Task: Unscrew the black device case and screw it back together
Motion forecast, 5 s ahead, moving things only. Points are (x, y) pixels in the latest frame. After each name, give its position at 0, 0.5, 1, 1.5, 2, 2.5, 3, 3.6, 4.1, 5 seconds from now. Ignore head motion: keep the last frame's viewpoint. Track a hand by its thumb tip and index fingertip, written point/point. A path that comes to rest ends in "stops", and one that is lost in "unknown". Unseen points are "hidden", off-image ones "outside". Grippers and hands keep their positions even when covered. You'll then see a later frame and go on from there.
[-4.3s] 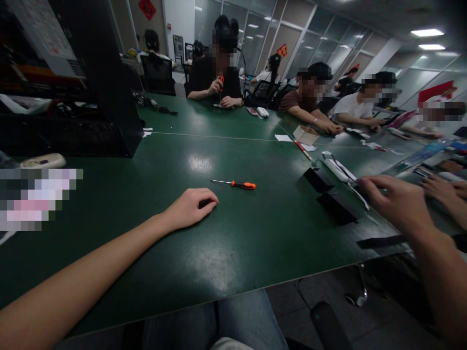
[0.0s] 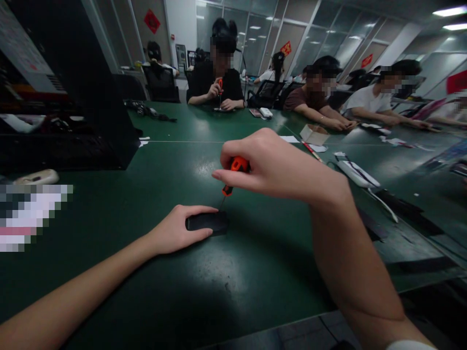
orange and black screwdriver: (231, 181) (224, 185) (225, 187) (224, 187) (223, 187) (222, 185) (208, 194) (206, 193) stops
left hand: (213, 231)/(219, 213) (213, 231)/(219, 213) (212, 231)/(218, 212) (210, 234)/(216, 212) (212, 234)/(217, 212) (214, 229)/(213, 211) (203, 218)/(208, 215) (206, 219)/(210, 223) (207, 221)/(203, 226) (206, 218)/(210, 224)
right hand: (214, 179)/(226, 178) (205, 182)/(218, 181) (230, 192)/(217, 193) (219, 194)/(209, 192) (220, 193)/(206, 187) (220, 183)/(204, 180) (213, 193)/(188, 190) (208, 196)/(185, 186) (207, 200)/(190, 188) (198, 195)/(204, 195)

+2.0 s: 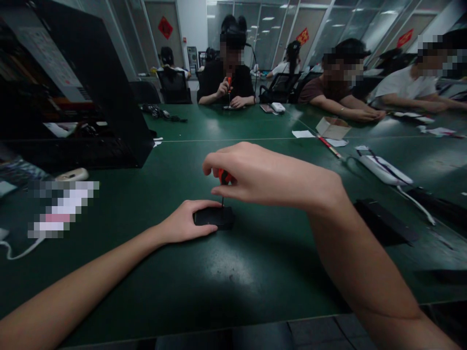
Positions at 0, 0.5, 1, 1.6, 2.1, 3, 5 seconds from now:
orange and black screwdriver: (223, 181) (222, 179) (207, 187) (205, 186) (203, 187) (202, 187) (259, 184)
left hand: (217, 228)/(222, 207) (219, 223)/(219, 206) (207, 211)/(212, 209) (210, 213)/(214, 216) (211, 215)/(208, 219) (210, 212)/(214, 217) (221, 224)/(220, 209)
right hand: (221, 187)/(208, 181) (221, 177)/(206, 175) (213, 186)/(190, 184) (208, 189)/(187, 180) (207, 193)/(192, 182) (198, 188)/(204, 188) (260, 187)/(261, 184)

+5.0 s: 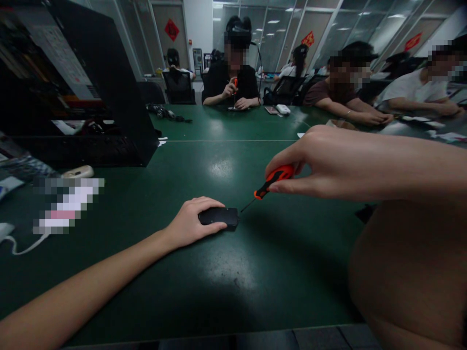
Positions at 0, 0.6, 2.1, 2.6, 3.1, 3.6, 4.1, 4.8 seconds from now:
orange and black screwdriver: (269, 185) (268, 188) (260, 208) (266, 201) (258, 204) (248, 206) stops
left hand: (226, 225)/(225, 209) (226, 224)/(225, 209) (225, 222)/(225, 209) (225, 223)/(225, 209) (225, 224)/(226, 209) (224, 223)/(225, 207) (213, 222)/(214, 206) (214, 224)/(217, 207)
right hand: (269, 188)/(270, 186) (267, 193)/(267, 190) (248, 214)/(261, 213) (258, 209)/(270, 205) (249, 213)/(260, 210) (244, 212)/(244, 207) (246, 208)/(247, 201) (250, 211)/(251, 204)

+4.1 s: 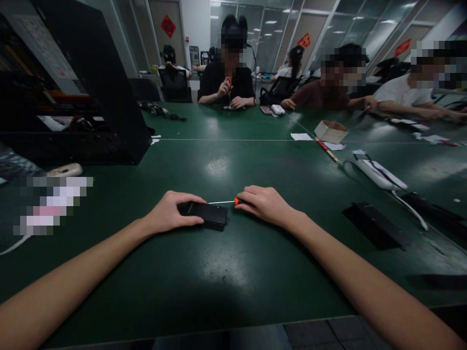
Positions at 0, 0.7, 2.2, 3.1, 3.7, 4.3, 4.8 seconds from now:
orange and black screwdriver: (237, 201) (239, 204) (221, 206) (203, 199) stops
flat black case cover: (208, 212) (209, 214) (210, 215) (211, 211) (210, 211) (210, 206) (211, 200)
left hand: (203, 221)/(205, 205) (204, 223)/(208, 207) (205, 224)/(211, 206) (210, 222)/(210, 205) (210, 221)/(210, 204) (202, 205)/(209, 204) (197, 196)/(205, 200)
right hand: (236, 207)/(238, 201) (240, 210)/(242, 203) (230, 212)/(223, 209) (226, 225)/(219, 208) (226, 221)/(218, 206) (227, 207)/(221, 206) (228, 204)/(225, 206)

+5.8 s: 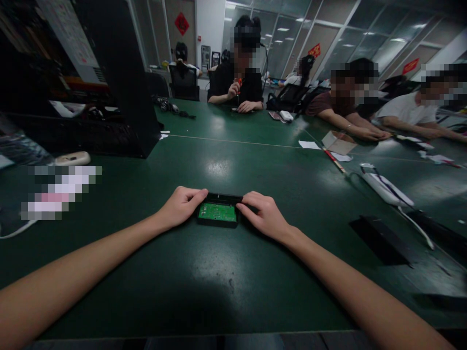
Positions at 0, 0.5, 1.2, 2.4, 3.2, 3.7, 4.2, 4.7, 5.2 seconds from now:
black device case with green circuit board: (217, 213) (217, 213) (218, 214) (218, 214) (218, 214) (253, 183) (362, 197) (368, 203) (368, 203)
flat black case cover: (220, 198) (220, 198) (221, 198) (220, 198) (214, 193) (212, 186) (212, 189) (222, 211) (286, 171)
left hand: (209, 191)/(195, 209) (216, 223)/(220, 184) (216, 221)/(223, 192) (216, 222)/(222, 193) (208, 189)/(211, 185) (205, 184)/(206, 175) (207, 187)/(207, 187) (214, 211)/(229, 212) (214, 205)/(225, 189)
right hand: (238, 206)/(240, 212) (238, 205)/(241, 213) (240, 201)/(240, 209) (241, 203)/(241, 210) (225, 231)/(227, 187) (260, 195)/(258, 171) (349, 183)/(380, 192) (231, 224)/(232, 222) (286, 181)/(284, 174)

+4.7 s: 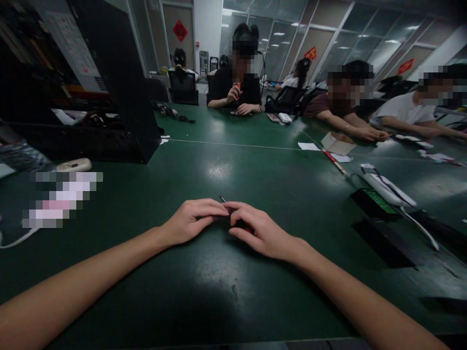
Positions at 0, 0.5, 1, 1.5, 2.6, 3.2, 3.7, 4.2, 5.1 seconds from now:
orange and black screwdriver: (223, 199) (223, 199) (223, 199) (223, 199) (223, 199) (223, 199) (223, 199) (223, 199) (247, 210)
flat black case cover: (223, 216) (286, 175) (378, 192) (376, 195) (369, 193) (364, 193) (371, 199) (376, 204) (376, 204)
long black device case: (383, 243) (383, 243) (383, 243) (383, 243) (383, 243) (383, 243) (383, 243) (378, 254) (223, 250)
left hand: (216, 215)/(230, 216) (215, 210)/(226, 194) (216, 208)/(225, 204) (216, 209)/(225, 207) (217, 212)/(224, 214) (217, 213)/(224, 217) (217, 214)/(224, 217) (219, 216)/(226, 217) (219, 255)/(235, 231)
right hand: (233, 229)/(234, 226) (287, 184)/(284, 177) (369, 196)/(371, 196) (372, 198)/(375, 195) (368, 194)/(371, 191) (366, 199)/(361, 189) (372, 198)/(372, 188) (366, 249)/(378, 240) (253, 218)/(248, 215)

